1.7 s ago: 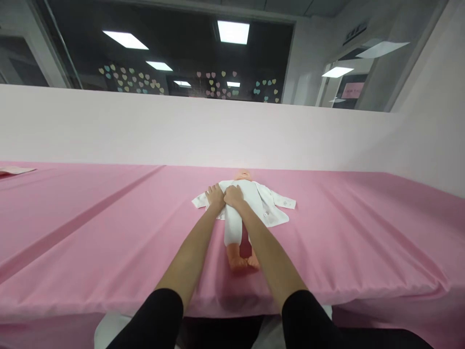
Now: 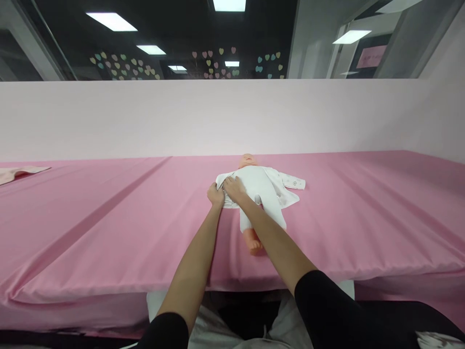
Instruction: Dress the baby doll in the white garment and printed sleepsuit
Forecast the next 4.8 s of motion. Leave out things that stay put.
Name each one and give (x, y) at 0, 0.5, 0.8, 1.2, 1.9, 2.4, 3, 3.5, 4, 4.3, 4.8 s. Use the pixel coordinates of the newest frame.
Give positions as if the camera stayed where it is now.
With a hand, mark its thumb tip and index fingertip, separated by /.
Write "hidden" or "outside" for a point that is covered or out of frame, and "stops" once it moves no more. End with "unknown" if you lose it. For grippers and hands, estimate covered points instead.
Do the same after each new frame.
left hand: (219, 190)/(221, 185) (216, 194)/(212, 182) unknown
right hand: (227, 187)/(225, 185) (227, 188)/(223, 184) (227, 187)/(224, 184) (226, 191)/(224, 183) (221, 188)/(224, 184) (222, 188)/(222, 187) (220, 190)/(225, 186) (222, 190)/(225, 184) (216, 189)/(225, 181) (216, 187)/(225, 182) (221, 181)/(225, 179)

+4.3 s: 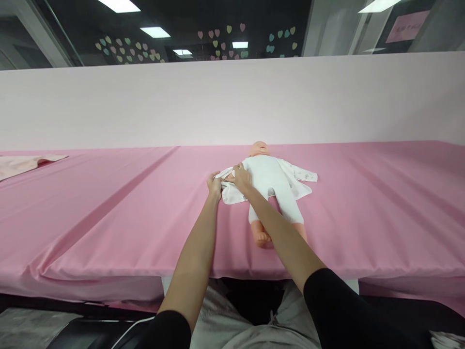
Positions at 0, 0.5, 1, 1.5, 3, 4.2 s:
left hand: (222, 180)/(220, 173) (222, 179)/(217, 173) (222, 179)/(219, 172) (223, 179)/(220, 172) (223, 173)/(225, 181) (267, 181)/(266, 179)
right hand: (224, 176)/(234, 171) (230, 171)/(234, 169) (232, 167)/(236, 165) (231, 167)/(236, 164) (242, 167)/(246, 164) unknown

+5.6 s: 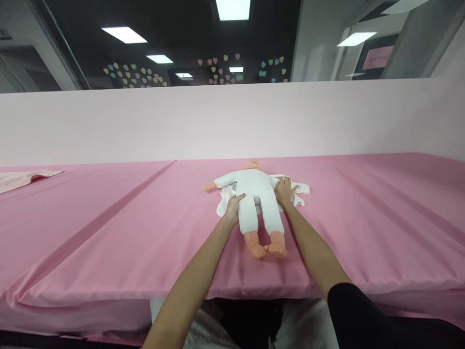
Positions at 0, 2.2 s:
right hand: (281, 183)/(279, 179) (284, 188)/(285, 187)

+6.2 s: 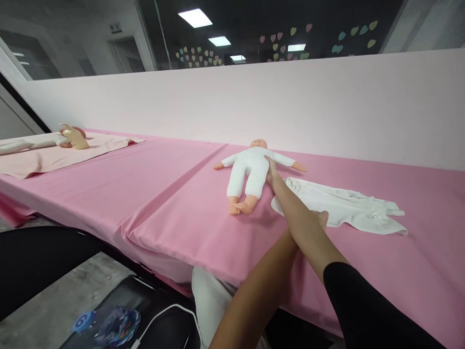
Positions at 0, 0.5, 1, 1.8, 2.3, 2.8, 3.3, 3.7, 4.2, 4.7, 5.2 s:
white long-sleeved baby shirt: (336, 207) (336, 207) (336, 207) (336, 207) (336, 207) (336, 207) (336, 207) (336, 207) (336, 207) (336, 207) (323, 201)

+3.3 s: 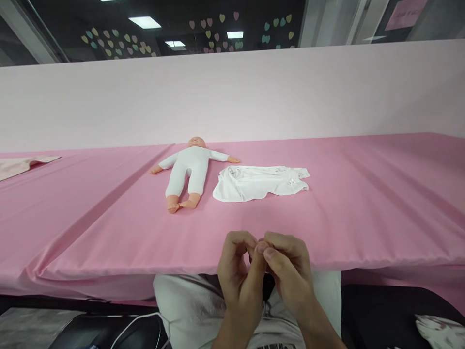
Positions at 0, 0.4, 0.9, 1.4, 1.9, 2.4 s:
left hand: (258, 244)/(257, 255) (260, 244)/(259, 256) (263, 248)/(269, 250) (244, 174)/(246, 168) (247, 188)/(245, 182) (247, 171)/(242, 156)
right hand: (261, 247)/(283, 267) (264, 248)/(279, 270) (271, 244)/(274, 265) (274, 179)/(269, 177) (270, 166)/(269, 163) (272, 154)/(268, 152)

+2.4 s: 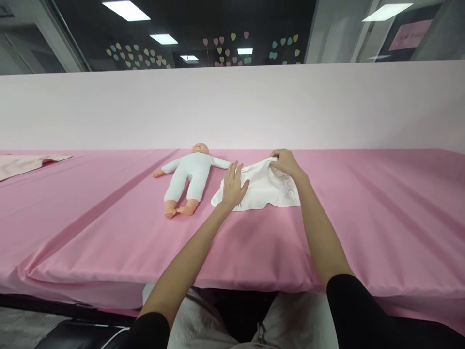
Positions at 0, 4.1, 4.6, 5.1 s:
white long-sleeved baby shirt: (260, 186) outside outside outside
left hand: (247, 179)/(243, 165) outside unknown
right hand: (274, 164)/(269, 162) outside unknown

